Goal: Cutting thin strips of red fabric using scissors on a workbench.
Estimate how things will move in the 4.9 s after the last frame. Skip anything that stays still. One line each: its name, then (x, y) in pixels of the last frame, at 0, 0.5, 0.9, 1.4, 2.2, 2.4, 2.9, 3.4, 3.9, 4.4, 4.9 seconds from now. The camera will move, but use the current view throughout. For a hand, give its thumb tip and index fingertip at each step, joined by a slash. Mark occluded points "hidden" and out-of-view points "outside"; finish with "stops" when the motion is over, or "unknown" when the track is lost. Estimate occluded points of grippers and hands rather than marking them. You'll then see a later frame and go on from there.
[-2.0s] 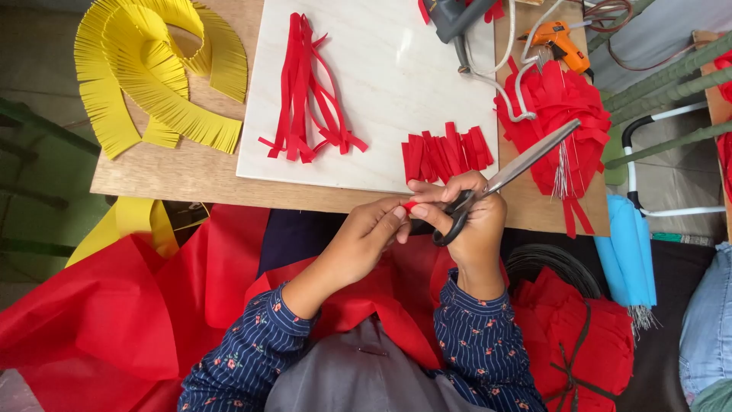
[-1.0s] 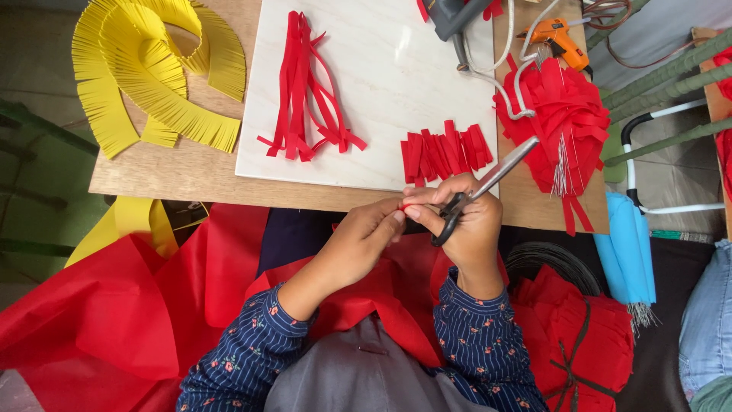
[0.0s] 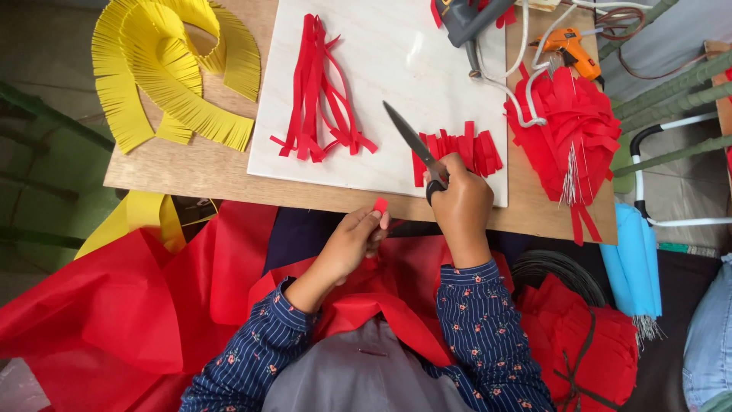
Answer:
black-handled scissors: (426, 158) (511, 186) (503, 190) (502, 200) (494, 213) (505, 214) (522, 233) (512, 225) (523, 228) (510, 222) (504, 218)
long red fabric strip: (381, 207) (383, 183) (386, 203) (318, 191) (395, 231) (394, 214) (403, 211) (413, 216) (415, 219) (412, 206) (411, 209)
thin red fabric strip: hidden (416, 170) (410, 204) (403, 206) (418, 222) (421, 226) (397, 260) hidden hidden hidden hidden
left hand: (380, 212)/(390, 226) (410, 185)/(414, 181) (413, 198)/(419, 194) (354, 175)/(361, 171) (415, 241)/(418, 232) (425, 242)/(428, 202) (402, 214)/(416, 224) (418, 228)/(426, 241) (420, 227)/(432, 225) (407, 217)/(421, 235) (408, 217)/(412, 240)
right hand: (425, 176)/(440, 169) (438, 186)/(474, 197) (430, 204)/(463, 209) (438, 214)/(469, 218) (417, 223)/(457, 227) (429, 215)/(468, 225) (416, 232)/(460, 237) (420, 212)/(461, 225) (424, 209)/(472, 223) (418, 203)/(460, 217) (419, 207)/(457, 211)

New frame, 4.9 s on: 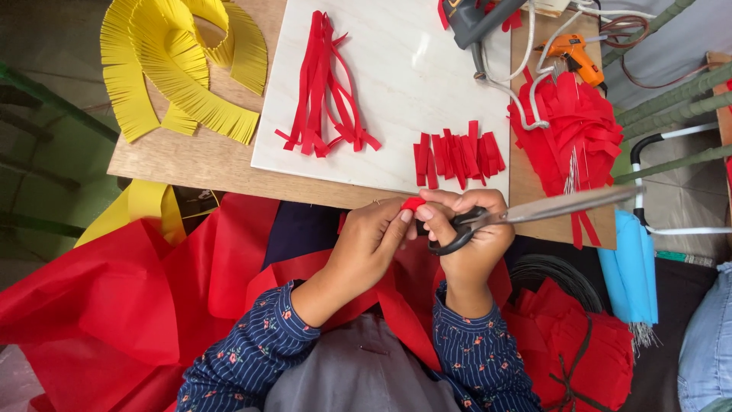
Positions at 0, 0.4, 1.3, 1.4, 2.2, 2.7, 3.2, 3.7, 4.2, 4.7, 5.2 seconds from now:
black-handled scissors: (506, 216) (490, 228) (494, 225) (493, 226) (444, 127) (489, 131) (510, 149) (507, 177) (585, 264) (522, 206) (569, 273)
long red fabric strip: (413, 205) (407, 205) (407, 219) (412, 231) (380, 194) (393, 183) (396, 172) (391, 195) (349, 167) (407, 216) (412, 188)
thin red fabric strip: hidden hidden hidden hidden hidden hidden hidden (431, 189) (418, 241) (433, 214) hidden
left hand: (411, 212)/(414, 235) (406, 211)/(411, 231) (412, 216)/(422, 225) (411, 231)/(407, 255) (381, 201)/(391, 214) (393, 192)/(400, 201) (403, 179)/(412, 187) (426, 205)/(418, 200) (386, 165)/(377, 173) (435, 225)/(430, 222) (403, 194)/(426, 206)
right hand: (421, 203)/(459, 208) (417, 206)/(448, 210) (417, 216)/(445, 219) (416, 225)/(445, 224) (428, 155)/(445, 150) (454, 146)/(471, 148) (448, 164)/(481, 165) (433, 198)/(464, 193) (493, 306)/(525, 273) (442, 212)/(479, 212) (500, 277)/(503, 288)

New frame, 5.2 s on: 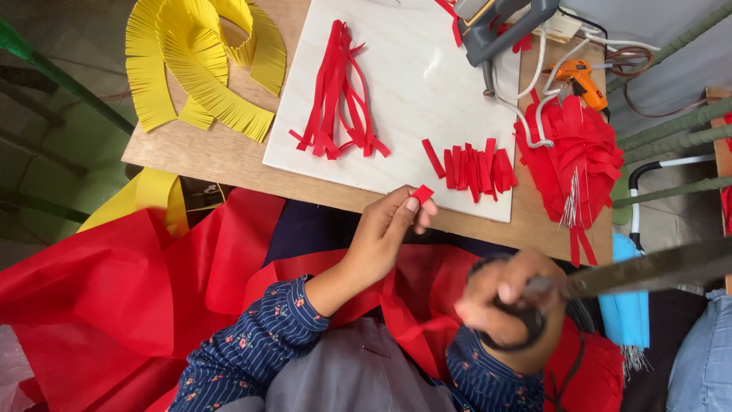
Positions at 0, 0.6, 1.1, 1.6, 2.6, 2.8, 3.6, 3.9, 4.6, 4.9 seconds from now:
black-handled scissors: (572, 285) (534, 253) (545, 235) (538, 229) (520, 227) (515, 226) (433, 251) (432, 253) (436, 263) (438, 266)
long red fabric strip: (422, 195) (440, 217) (444, 225) (442, 218) (439, 226) (428, 214) (430, 220) (430, 219) (430, 226) (432, 231)
left hand: (414, 200)/(435, 214) (435, 219)/(451, 235) (439, 227)/(455, 232) (440, 220)/(449, 237) (439, 227)/(433, 250) (418, 217)/(426, 238) (426, 226)/(425, 244) (426, 224)/(425, 243) (423, 225)/(417, 247) (427, 231)/(421, 251)
right hand: (505, 285)/(507, 296) (446, 210)/(484, 227) (452, 214)/(493, 226) (449, 214)/(488, 225) (442, 221)/(476, 226) (459, 238)/(472, 232) (403, 281)/(411, 278) (407, 282)/(414, 283) (415, 290)/(421, 292) (421, 300)/(422, 295)

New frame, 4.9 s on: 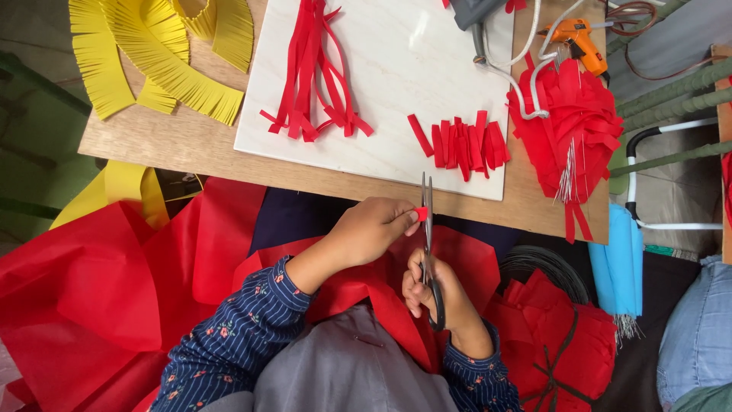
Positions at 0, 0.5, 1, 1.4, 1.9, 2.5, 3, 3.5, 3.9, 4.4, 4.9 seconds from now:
black-handled scissors: (429, 250) (429, 250) (430, 249) (429, 246) (428, 246) (430, 247) (428, 250) (427, 256) (425, 267) (485, 228) (530, 152)
long red fabric strip: (421, 214) (423, 215) (424, 212) (425, 211) (425, 210) (420, 215) (417, 218) (412, 229) (406, 236) (410, 238) (420, 199)
left hand: (415, 215)/(409, 235) (418, 217)/(408, 239) (418, 215)/(410, 236) (420, 215)/(413, 236) (420, 216)/(412, 235) (412, 216)/(407, 236) (409, 217)/(404, 239) (401, 226)/(387, 241) (392, 231)/(380, 245) (400, 239)/(392, 253) (384, 226)/(385, 245)
right hand: (411, 286)/(413, 280) (412, 286)/(413, 279) (416, 284)/(412, 279) (416, 280)/(408, 276) (423, 276)/(409, 274) (413, 279)/(415, 277) (412, 284)/(414, 282) (410, 296)/(425, 292) (409, 305)/(428, 298) (425, 242)/(449, 244) (472, 163)/(510, 178)

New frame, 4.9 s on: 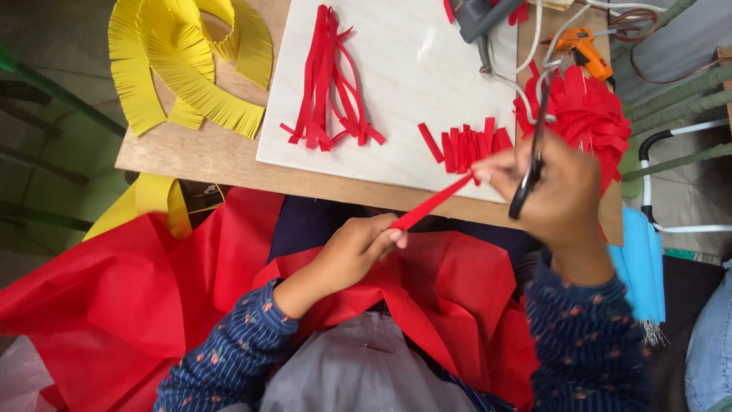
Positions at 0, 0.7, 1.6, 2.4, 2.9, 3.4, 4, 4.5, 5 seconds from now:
black-handled scissors: (535, 154) outside outside (553, 239) (464, 253) (472, 239) (464, 264) (477, 240) (482, 130)
long red fabric strip: (432, 203) (321, 95) (312, 73) hidden hidden hidden hidden hidden hidden
folded red fabric strip: (430, 142) (430, 142) (430, 142) (437, 153) (431, 253) (404, 239) (396, 239) (334, 216) (395, 224)
left hand: (399, 229)/(400, 249) (307, 175)/(314, 196) (314, 211)/(324, 232) (420, 149)/(418, 148) (415, 250)/(415, 249) (383, 213)/(391, 226) (383, 214)/(374, 197) (331, 204)/(333, 201) (398, 219)/(399, 218)
right hand: (481, 167)/(517, 179) outside outside (503, 253)/(519, 244) (418, 263)/(439, 244) (423, 256)/(437, 252) (408, 274)/(435, 274) (439, 246)/(456, 245) (469, 149)/(488, 150)

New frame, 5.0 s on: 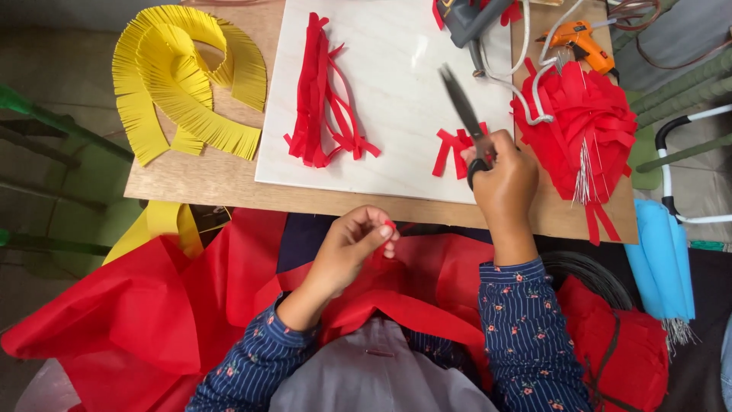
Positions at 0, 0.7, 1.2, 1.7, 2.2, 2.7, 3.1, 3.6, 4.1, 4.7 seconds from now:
black-handled scissors: (474, 133) (529, 209) (553, 234) (471, 253) (430, 286) (498, 254) (490, 268) (476, 241) (477, 225) (562, 216)
folded red fabric strip: (387, 235) (411, 223) (372, 222) (421, 238) (393, 250) (418, 242) (408, 244) (411, 239) (410, 251) (456, 245)
thin red fabric strip: hidden (433, 215) (454, 249) (423, 252) (398, 272) (428, 246) hidden hidden hidden hidden
left hand: (391, 229)/(393, 228) (410, 207)/(410, 203) (376, 201)/(374, 197) (426, 233)/(426, 228) (398, 218)/(401, 217) (425, 253)/(421, 233) (409, 228)/(423, 231) (408, 244)/(410, 263) (407, 255)/(401, 279) (351, 232)/(357, 230)
right hand: (463, 153)/(481, 153) (457, 219)/(491, 223) (488, 257)/(517, 249) (424, 256)/(450, 263) (402, 300)/(425, 301) (423, 250)/(467, 258) (421, 247)/(462, 260) (417, 237)/(454, 243) (410, 247)/(447, 240) (491, 226)/(534, 225)

